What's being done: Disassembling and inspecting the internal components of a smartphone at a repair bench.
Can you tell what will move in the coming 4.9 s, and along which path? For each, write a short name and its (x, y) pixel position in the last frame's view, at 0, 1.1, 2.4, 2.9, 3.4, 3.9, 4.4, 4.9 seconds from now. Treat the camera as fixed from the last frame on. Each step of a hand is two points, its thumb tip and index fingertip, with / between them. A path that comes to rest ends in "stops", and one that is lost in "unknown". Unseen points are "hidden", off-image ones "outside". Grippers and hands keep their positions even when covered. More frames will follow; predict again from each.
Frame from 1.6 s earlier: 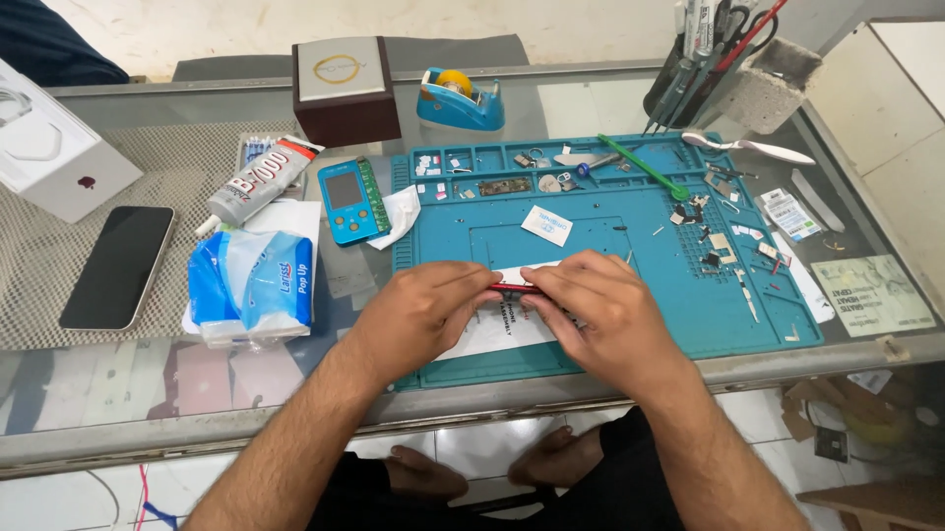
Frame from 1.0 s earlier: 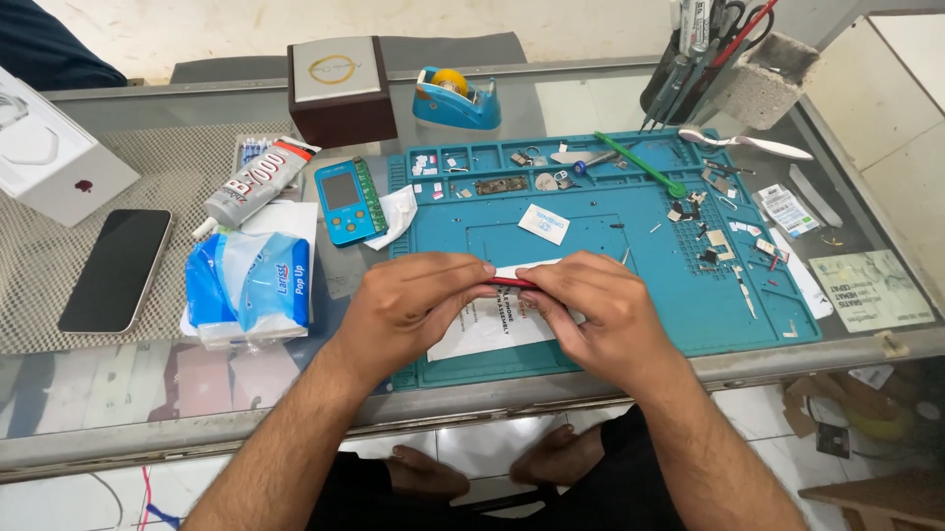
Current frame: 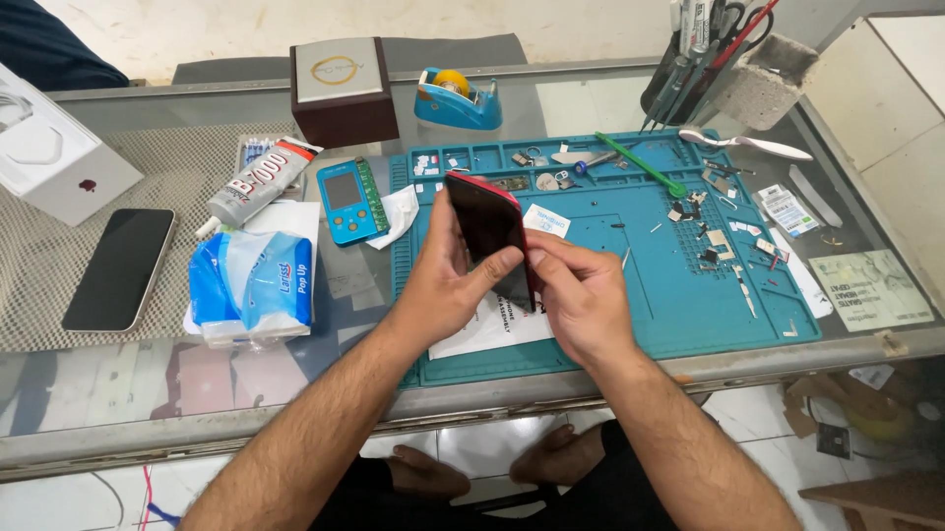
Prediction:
red smartphone: (490, 236) (492, 249) (497, 250) (496, 251) (482, 234) (556, 216) (560, 211) (601, 189)
left hand: (518, 251)/(485, 182) (515, 248)/(489, 199) (543, 289)/(488, 189) (548, 295)/(497, 201) (517, 272)/(474, 186) (594, 251)/(546, 149) (605, 241)/(544, 145) (598, 234)/(578, 144)
right hand: (533, 254)/(519, 232) (530, 263)/(516, 227) (542, 241)/(520, 225) (535, 241)/(521, 225) (519, 287)/(518, 242) (590, 265)/(587, 236) (609, 227)/(596, 205) (551, 257)/(584, 193)

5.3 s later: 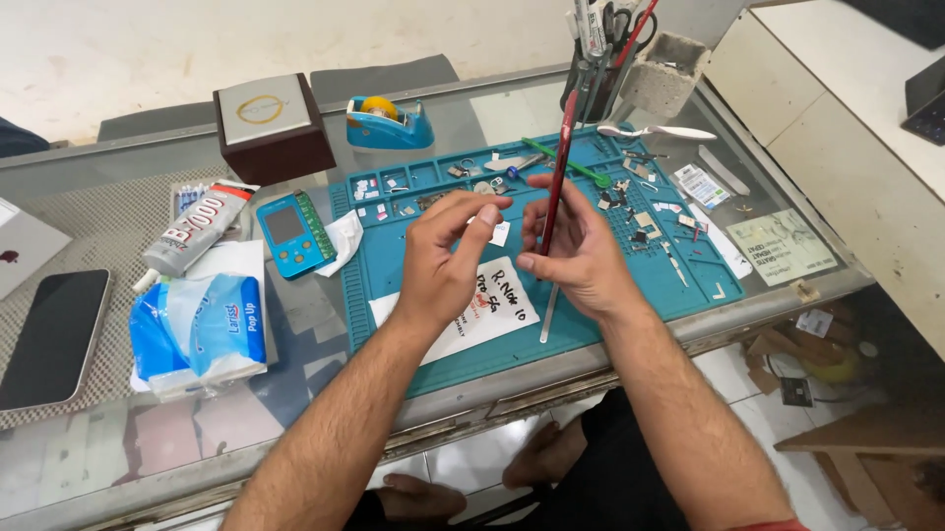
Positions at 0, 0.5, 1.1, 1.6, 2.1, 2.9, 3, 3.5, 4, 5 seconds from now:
red smartphone: (558, 180) (554, 180) (463, 225) (470, 212) (476, 196) (504, 199) (508, 202) (475, 241) (436, 229) (456, 238)
left hand: (491, 205)/(510, 195) (507, 219)/(518, 214) (469, 193)/(461, 165) (477, 197)/(471, 164) (482, 211)/(481, 161) (491, 211)/(464, 145) (444, 175)/(446, 168) (449, 180)/(463, 194) (427, 176)/(408, 158) (457, 198)/(436, 165)
right hand: (511, 264)/(530, 179) (510, 266)/(529, 185) (459, 283)/(469, 220) (481, 278)/(480, 226) (493, 246)/(489, 212) (514, 225)/(513, 208) (520, 228)/(516, 210) (465, 257)/(468, 224) (463, 287)/(456, 273) (495, 306)/(481, 275)

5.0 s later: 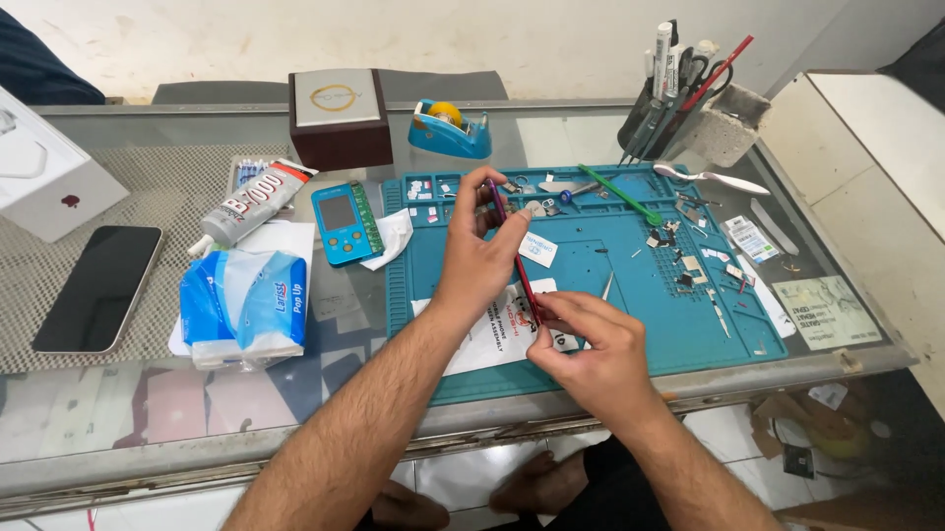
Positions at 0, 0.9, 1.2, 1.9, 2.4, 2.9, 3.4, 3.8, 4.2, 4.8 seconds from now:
red smartphone: (514, 254) (515, 249) (512, 248) (508, 241) (519, 248) (518, 253) (543, 269) (546, 269) (553, 270) (570, 270)
left hand: (521, 214)/(504, 180) (517, 232)/(506, 190) (512, 230)/(502, 189) (518, 230)/(504, 193) (530, 214)/(512, 216) (532, 231)/(521, 226) (559, 298)/(574, 227) (581, 286)/(572, 229) (588, 291)/(577, 234) (603, 305)/(575, 189)
right hand: (542, 328)/(536, 295) (538, 314)/(536, 283) (538, 306)/(530, 267) (534, 270)/(528, 251) (541, 273)/(525, 244) (546, 259)/(532, 234) (575, 262)/(562, 231) (585, 252)/(562, 240) (583, 254)/(576, 248) (581, 242)/(579, 224)

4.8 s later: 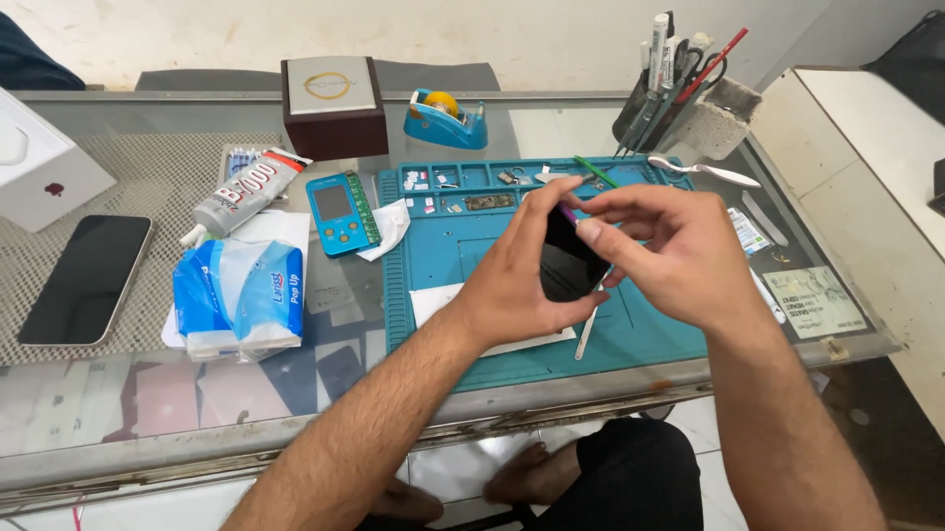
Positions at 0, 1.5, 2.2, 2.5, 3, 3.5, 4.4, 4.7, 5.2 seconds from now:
red smartphone: (573, 257) (506, 251) (507, 248) (507, 252) (511, 244) (518, 251) (529, 254) stops
metal tweezers: (589, 323) (744, 228) (749, 236) stops
left hand: (604, 292)/(580, 175) (499, 183)/(515, 188) (485, 184)/(498, 198) (500, 196)/(496, 200) (507, 207)/(503, 199) (520, 222)/(514, 201) (533, 226)/(522, 198) (542, 215)/(526, 186) (545, 230)/(533, 191)
right hand: (585, 228)/(583, 211) (749, 246)/(755, 255) (545, 303)/(535, 287) (545, 301)/(531, 273) (547, 303)/(534, 287) (545, 318)/(540, 302) (558, 330)/(565, 334) (570, 318)/(556, 285) (559, 289)/(549, 266)

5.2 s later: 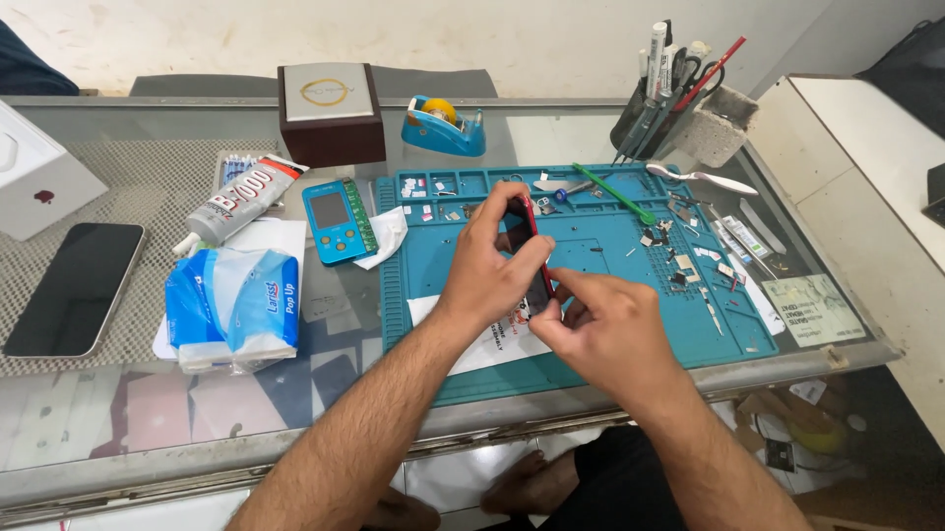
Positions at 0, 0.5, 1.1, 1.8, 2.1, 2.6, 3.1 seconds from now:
red smartphone: (532, 261) (535, 265) (556, 264) (560, 266) (560, 266) (555, 254) (564, 256)
left hand: (543, 239)/(531, 200) (552, 238)/(534, 193) (582, 310)/(561, 182) (596, 309)/(560, 183) (596, 311)/(564, 181) (583, 283)/(558, 168) (586, 296)/(571, 174)
right hand: (558, 299)/(548, 277) (564, 283)/(556, 263) (574, 255)/(569, 236) (578, 230)/(561, 194) (581, 217)/(561, 189) (585, 214)/(576, 198) (606, 223)/(598, 218)

